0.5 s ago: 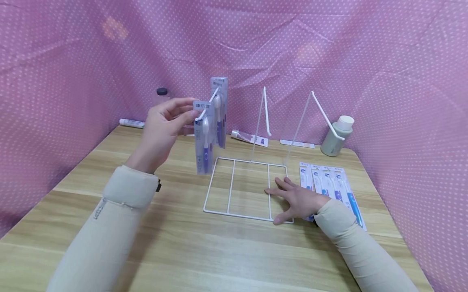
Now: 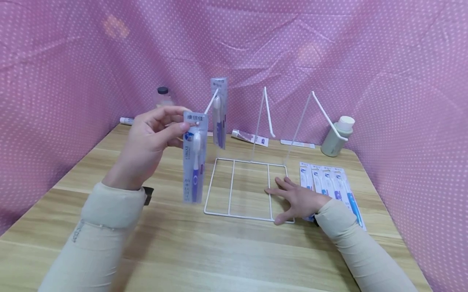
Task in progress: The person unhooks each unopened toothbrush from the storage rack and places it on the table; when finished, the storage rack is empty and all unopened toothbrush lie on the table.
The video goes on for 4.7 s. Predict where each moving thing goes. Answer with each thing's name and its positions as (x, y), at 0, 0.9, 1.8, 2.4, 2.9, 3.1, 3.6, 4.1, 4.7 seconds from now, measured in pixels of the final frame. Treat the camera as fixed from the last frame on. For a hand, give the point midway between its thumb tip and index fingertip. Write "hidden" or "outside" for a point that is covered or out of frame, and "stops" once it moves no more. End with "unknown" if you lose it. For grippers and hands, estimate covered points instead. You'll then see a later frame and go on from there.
packaged purple toothbrush: (194, 158) (177, 162) (179, 181) (174, 193) (176, 194) stops
left hand: (188, 121) (167, 125) (176, 143) (175, 164) (174, 164) (174, 163) (177, 141) (205, 84) (211, 89)

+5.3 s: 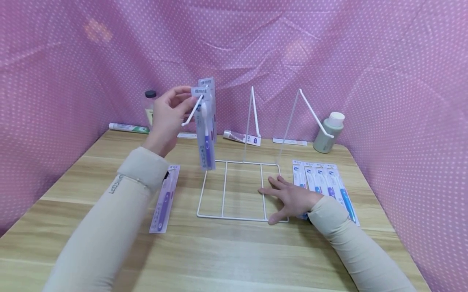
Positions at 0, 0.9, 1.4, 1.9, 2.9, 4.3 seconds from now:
packaged purple toothbrush: (205, 129) (186, 170) (171, 164) (139, 168) (142, 186) (148, 199)
left hand: (193, 95) (175, 124) (155, 116) (130, 121) (147, 149) (155, 169)

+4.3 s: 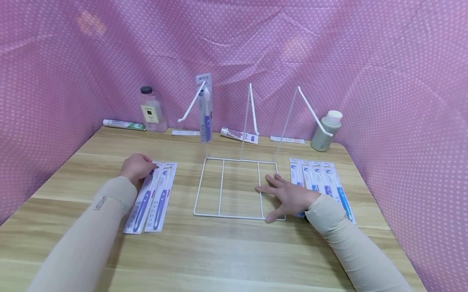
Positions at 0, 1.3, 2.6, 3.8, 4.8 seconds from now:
packaged purple toothbrush: (205, 109) (205, 109) (199, 123) (180, 168) (131, 167)
left hand: (151, 167) (189, 87) (190, 93) (174, 119) (124, 118)

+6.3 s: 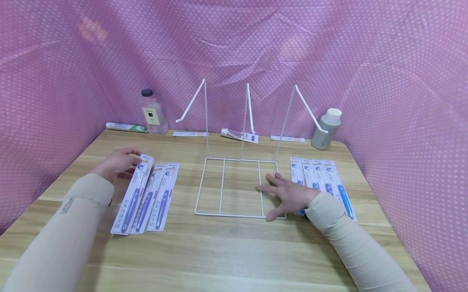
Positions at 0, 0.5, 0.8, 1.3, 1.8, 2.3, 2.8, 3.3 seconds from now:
left hand: (139, 159) (139, 162) (140, 163) (140, 167) stops

